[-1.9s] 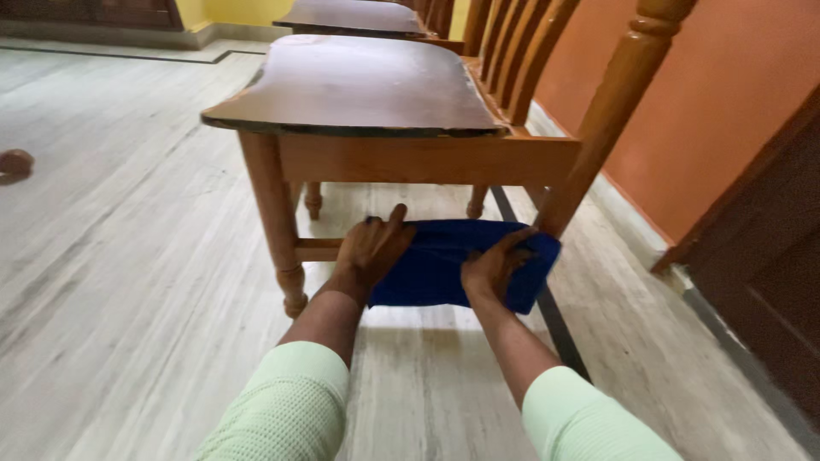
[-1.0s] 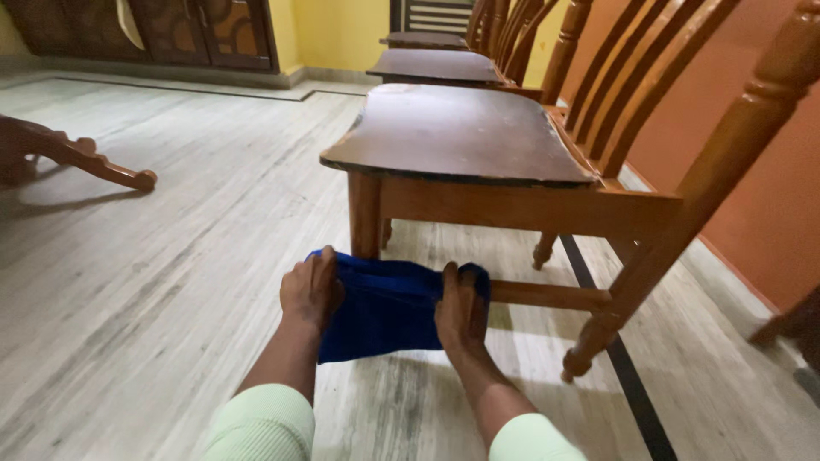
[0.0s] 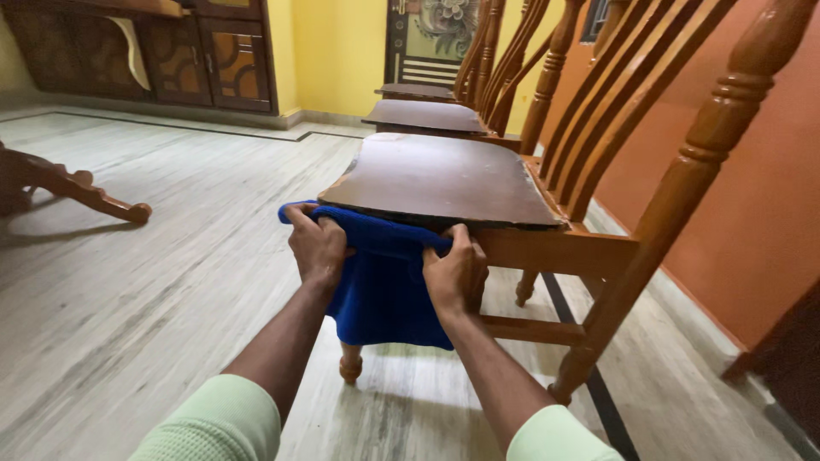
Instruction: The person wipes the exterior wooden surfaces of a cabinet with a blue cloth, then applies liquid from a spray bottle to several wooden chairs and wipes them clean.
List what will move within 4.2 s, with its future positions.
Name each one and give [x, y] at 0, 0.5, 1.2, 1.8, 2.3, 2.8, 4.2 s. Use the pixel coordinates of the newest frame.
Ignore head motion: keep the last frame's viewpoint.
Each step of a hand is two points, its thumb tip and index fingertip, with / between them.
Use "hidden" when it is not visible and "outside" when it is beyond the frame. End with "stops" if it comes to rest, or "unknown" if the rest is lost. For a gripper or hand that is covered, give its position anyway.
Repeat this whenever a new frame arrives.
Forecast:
blue cloth: [384, 275] [459, 286] [537, 301] [420, 287] [368, 311] [342, 373] [365, 296]
left hand: [325, 213]/[316, 209] [403, 238]/[393, 224] [501, 248]/[490, 238] [386, 247]/[372, 225] [350, 290]/[339, 268] [322, 349]/[326, 330] [347, 241]/[338, 228]
right hand: [430, 241]/[447, 237] [519, 246]/[541, 247] [614, 266]/[630, 256] [465, 252]/[481, 240] [376, 310]/[374, 268] [343, 387]/[348, 341] [371, 274]/[390, 227]

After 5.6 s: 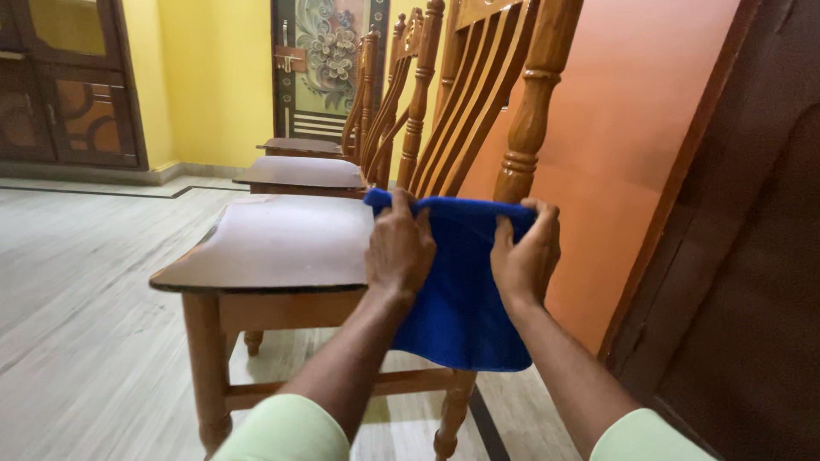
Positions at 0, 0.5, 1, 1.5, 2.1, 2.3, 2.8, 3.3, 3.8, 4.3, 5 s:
blue cloth: [459, 279] [470, 136] outside outside outside outside outside [520, 44] [485, 29] [446, 28] outside
left hand: [425, 207]/[411, 200] [445, 70]/[432, 72] outside outside outside outside outside/[541, 4] [521, 25]/[499, 42] outside outside outside
right hand: [502, 216]/[528, 205] [520, 100]/[542, 81] outside outside outside outside outside [503, 36]/[491, 21] [460, 33]/[452, 29] [419, 50]/[417, 65] outside/[417, 19]

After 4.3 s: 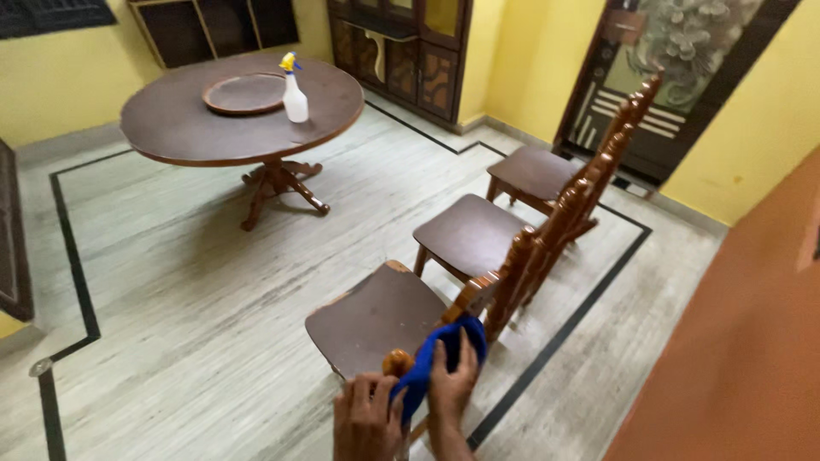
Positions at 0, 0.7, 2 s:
blue cloth: [436, 356] [465, 347] [461, 340]
left hand: [405, 388]/[394, 377] [419, 379]/[409, 367] [422, 378]/[415, 354]
right hand: [441, 340]/[464, 327] [448, 316]/[479, 303] [443, 327]/[461, 313]

